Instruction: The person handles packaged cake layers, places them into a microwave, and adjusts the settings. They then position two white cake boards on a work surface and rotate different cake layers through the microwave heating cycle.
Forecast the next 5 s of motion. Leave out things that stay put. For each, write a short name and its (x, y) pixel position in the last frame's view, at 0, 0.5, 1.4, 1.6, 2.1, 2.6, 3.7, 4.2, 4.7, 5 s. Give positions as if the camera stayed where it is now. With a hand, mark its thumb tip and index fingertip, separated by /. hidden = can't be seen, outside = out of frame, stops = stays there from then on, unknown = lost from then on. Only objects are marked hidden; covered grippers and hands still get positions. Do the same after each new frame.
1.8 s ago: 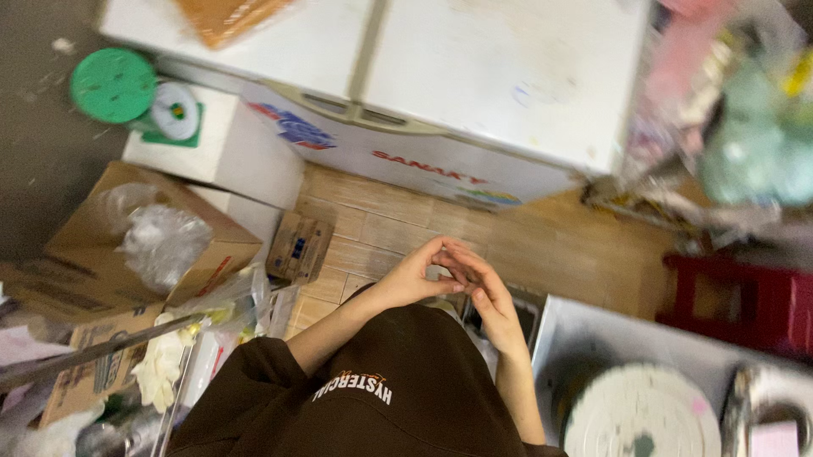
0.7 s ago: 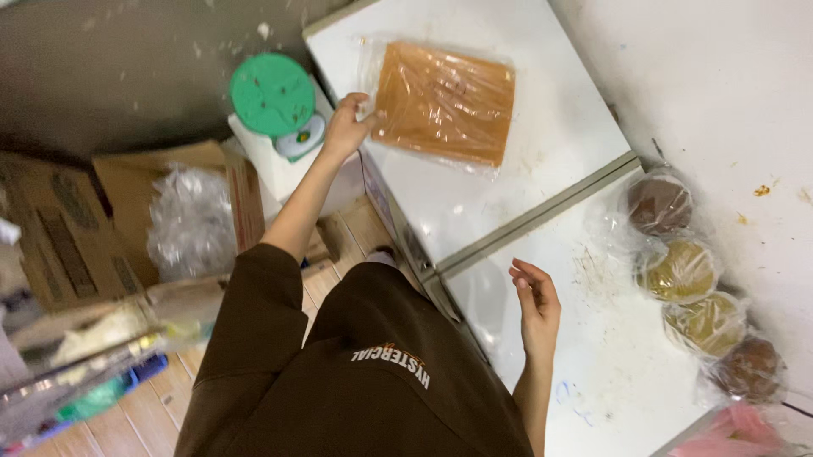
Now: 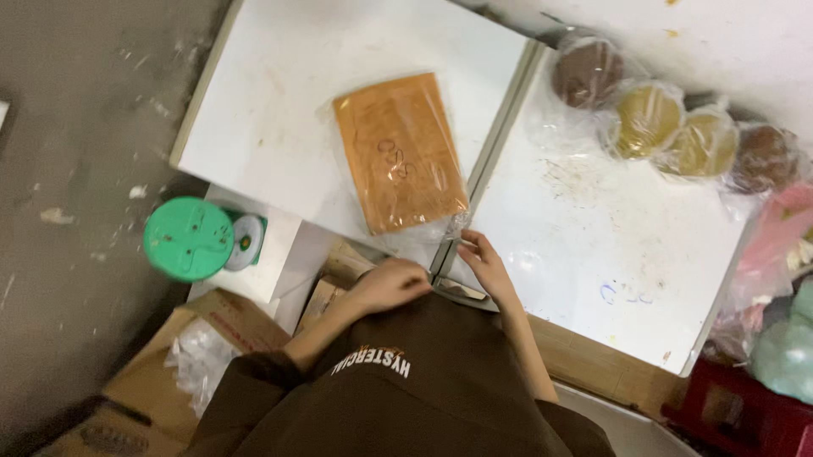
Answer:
rectangular orange sheet cake in plastic: (400, 152) (403, 164) (624, 332) (652, 348) (639, 354) (621, 343) (437, 236) (456, 197) stops
round yellow cake layer in plastic bag: (645, 118) (645, 118) (645, 118) (645, 118) (645, 118) (645, 118) (645, 118) (645, 118) (645, 118) (608, 145)
left hand: (422, 284)/(418, 283) (371, 203)/(358, 205) (528, 332)/(553, 285) (558, 351)/(590, 304) (557, 340)/(560, 310) (532, 335)/(543, 325) (350, 256)/(372, 240) (358, 199)/(318, 178) (580, 255)/(579, 247) (593, 159)/(584, 184)
right hand: (462, 249)/(463, 233) (445, 186)/(461, 186) (603, 373)/(595, 340) (629, 392)/(621, 352) (712, 351)/(696, 328) (667, 358)/(653, 333) (536, 320)/(538, 304) (574, 344)/(586, 381) outside outside

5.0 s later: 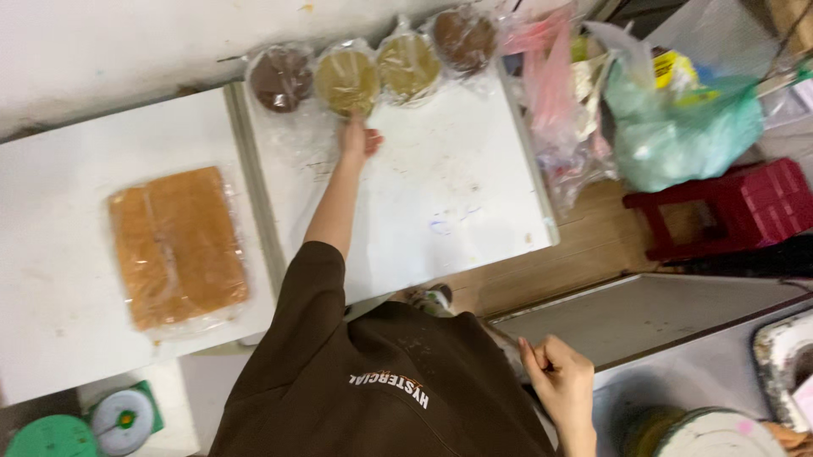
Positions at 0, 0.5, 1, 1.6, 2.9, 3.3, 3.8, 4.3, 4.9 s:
round yellow cake layer in plastic bag: (347, 80) (385, 218) (408, 260) (560, 205) (577, 206) (556, 252) (639, 284) hidden hidden
round brown cake layer in plastic bag: (464, 39) (464, 39) (464, 39) (464, 39) (496, 236) (505, 268) (565, 258) outside hidden
left hand: (351, 99)/(369, 122) (383, 262)/(383, 273) (403, 249)/(380, 224) (477, 145)/(473, 124) (482, 223)/(446, 192) (480, 276)/(475, 237) (539, 227)/(531, 236) (753, 284)/(742, 260) outside
right hand: (524, 343)/(547, 367) (460, 286)/(459, 266) (438, 251)/(447, 233) (582, 238)/(556, 218) (572, 221)/(558, 209) (552, 267)/(538, 263) (598, 311)/(603, 298) unknown

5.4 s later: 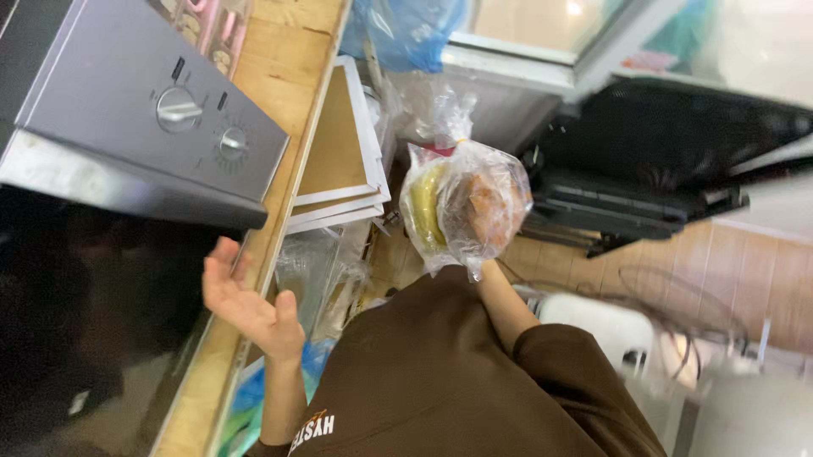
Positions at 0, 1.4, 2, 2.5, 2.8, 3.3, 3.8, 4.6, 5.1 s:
round yellow cake layer in plastic bag: hidden hidden hidden (229, 162) (202, 168) (48, 116) (55, 143) hidden hidden
round brown cake layer in plastic bag: hidden hidden (322, 221) (262, 246) (296, 263) (274, 265) (149, 218) (121, 173) hidden
black glass microwave door: (102, 311) (211, 350) (164, 421) (164, 421) (164, 421) (164, 421) (164, 421) (216, 270) (139, 205)
left hand: (289, 286)/(205, 259) (282, 426)/(267, 382) (336, 241)/(336, 253) (242, 270)/(229, 251) (273, 298)/(285, 268) (266, 306)/(267, 276) (228, 309)/(195, 283) (299, 296)/(288, 279) (322, 242)/(292, 225)

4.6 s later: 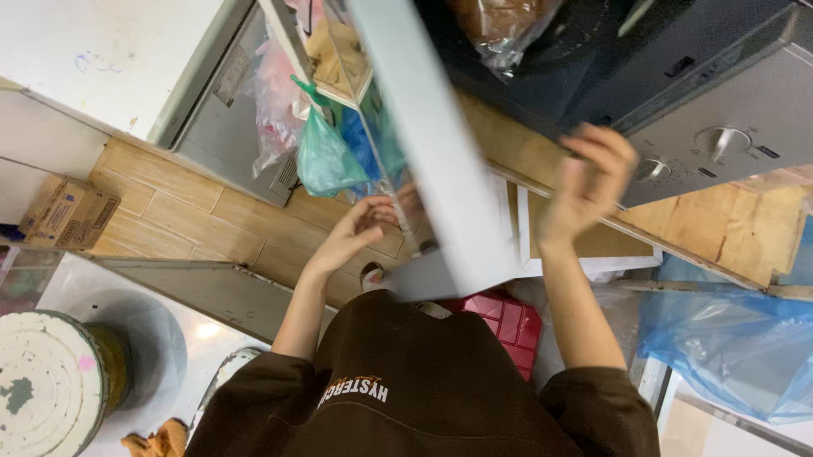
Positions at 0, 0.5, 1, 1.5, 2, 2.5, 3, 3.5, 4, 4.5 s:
black glass microwave door: (406, 146) (506, 69) stops
silver microwave timer knob: (652, 170) (652, 170) (655, 170) (663, 164) (657, 154) (711, 167) stops
square white cake board with brown back: (603, 239) (603, 239) (603, 239) (603, 239) (603, 239) (603, 239) (603, 239) (603, 239) (603, 239) (622, 215)
left hand: (378, 223)/(390, 202) (457, 242)/(465, 203) (482, 288)/(499, 254) (452, 280)/(459, 250) (457, 285)/(463, 255) (447, 257)/(453, 231) (439, 139)/(413, 106) (408, 107)/(410, 92) (413, 111)/(413, 105) (473, 240)/(470, 211)
right hand: (567, 154)/(572, 142) (649, 225)/(655, 223) (635, 165)/(632, 193) (663, 157)/(634, 179) (650, 151)/(635, 180) (632, 195)/(623, 204) (536, 251)/(537, 236) (508, 253)/(503, 235) (496, 261)/(481, 264) (564, 242)/(555, 252)

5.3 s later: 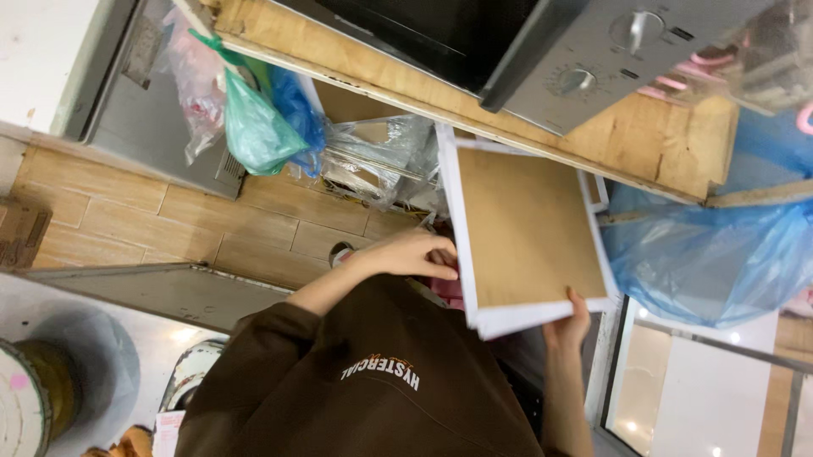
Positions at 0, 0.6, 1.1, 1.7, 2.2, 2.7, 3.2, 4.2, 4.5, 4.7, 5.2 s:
square white cake board with brown back: (527, 228) (323, 220) outside outside outside outside outside outside outside outside outside
square white cake board with brown back: (521, 322) (451, 182) (96, 141) outside outside outside outside outside outside outside outside
left hand: (451, 274)/(454, 254) (337, 259)/(324, 245) outside outside outside outside outside outside outside outside outside
right hand: (571, 293)/(570, 279) (516, 145)/(480, 173) (263, 122)/(275, 126) (9, 152)/(16, 151) outside outside outside outside outside outside outside

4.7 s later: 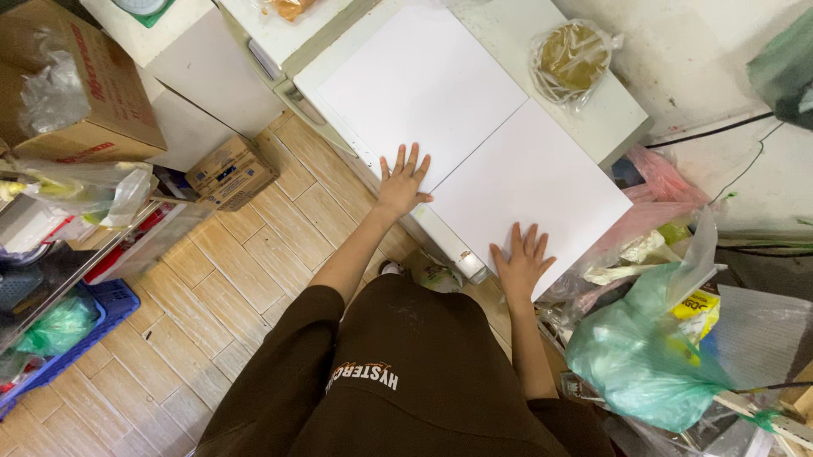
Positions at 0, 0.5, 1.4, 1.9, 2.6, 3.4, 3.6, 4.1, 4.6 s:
round dark brown cake layer in plastic bag: outside outside outside outside outside (454, 159) (424, 202) (402, 194) (401, 165)
square white cake board with brown back: (530, 198) (524, 190) (518, 184) (515, 172) (461, 77) stops
left hand: (431, 201)/(427, 156) (427, 186)/(424, 144) (424, 189)/(418, 141) (383, 180)/(379, 142) (273, 170)/(265, 141) (407, 76)/(427, 28) (392, 40)/(413, 59) (327, 92)/(362, 80) (309, 145)/(363, 109)
right hand: (491, 246)/(522, 225) (474, 240)/(506, 212) (492, 226)/(508, 219) (476, 215)/(498, 215) (406, 7)/outside (368, 71)/(368, 49) (386, 87)/(478, 45) (371, 104)/(398, 122) (392, 111)/(394, 129)

